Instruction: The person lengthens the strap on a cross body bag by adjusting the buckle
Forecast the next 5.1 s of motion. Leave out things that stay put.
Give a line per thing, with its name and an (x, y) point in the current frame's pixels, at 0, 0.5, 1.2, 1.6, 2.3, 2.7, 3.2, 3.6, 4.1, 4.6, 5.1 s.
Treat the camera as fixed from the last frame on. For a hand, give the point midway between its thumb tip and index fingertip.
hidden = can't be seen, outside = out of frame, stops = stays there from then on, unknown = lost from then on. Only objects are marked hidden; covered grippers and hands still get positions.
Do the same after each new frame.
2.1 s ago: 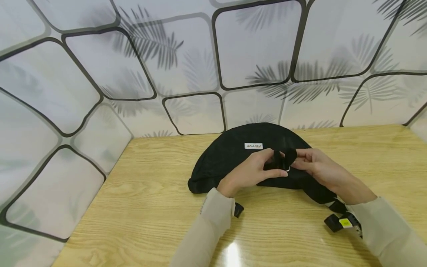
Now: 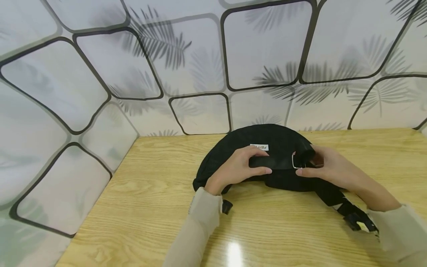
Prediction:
left hand: (269, 164) (259, 162) (245, 161) (241, 161) (271, 163) (297, 171) (301, 168) (295, 164) (298, 159) (305, 164) (300, 157)
right hand: (295, 166) (301, 163) (307, 163) (310, 164) (299, 162) (298, 164) (300, 164) (309, 165) (310, 163) (305, 162) (309, 164)

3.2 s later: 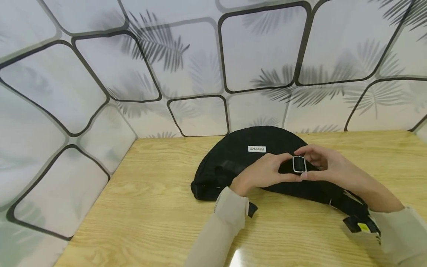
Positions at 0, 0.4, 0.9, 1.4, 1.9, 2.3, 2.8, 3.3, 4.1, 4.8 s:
left hand: (298, 169) (292, 165) (294, 160) (302, 165) (296, 158) (303, 167) (296, 159) (299, 165) (298, 170) (283, 172)
right hand: (297, 164) (306, 166) (306, 164) (302, 163) (305, 165) (304, 163) (308, 163) (305, 163) (307, 156) (291, 164)

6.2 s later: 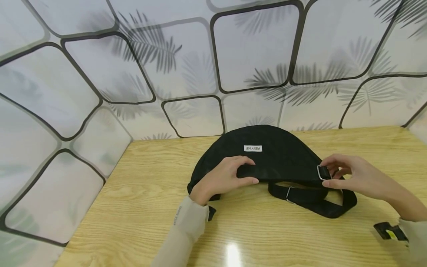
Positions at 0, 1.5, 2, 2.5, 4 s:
left hand: (257, 173) (227, 178) (242, 179) (266, 192) unknown
right hand: (321, 176) (335, 188) (346, 204) (346, 214) unknown

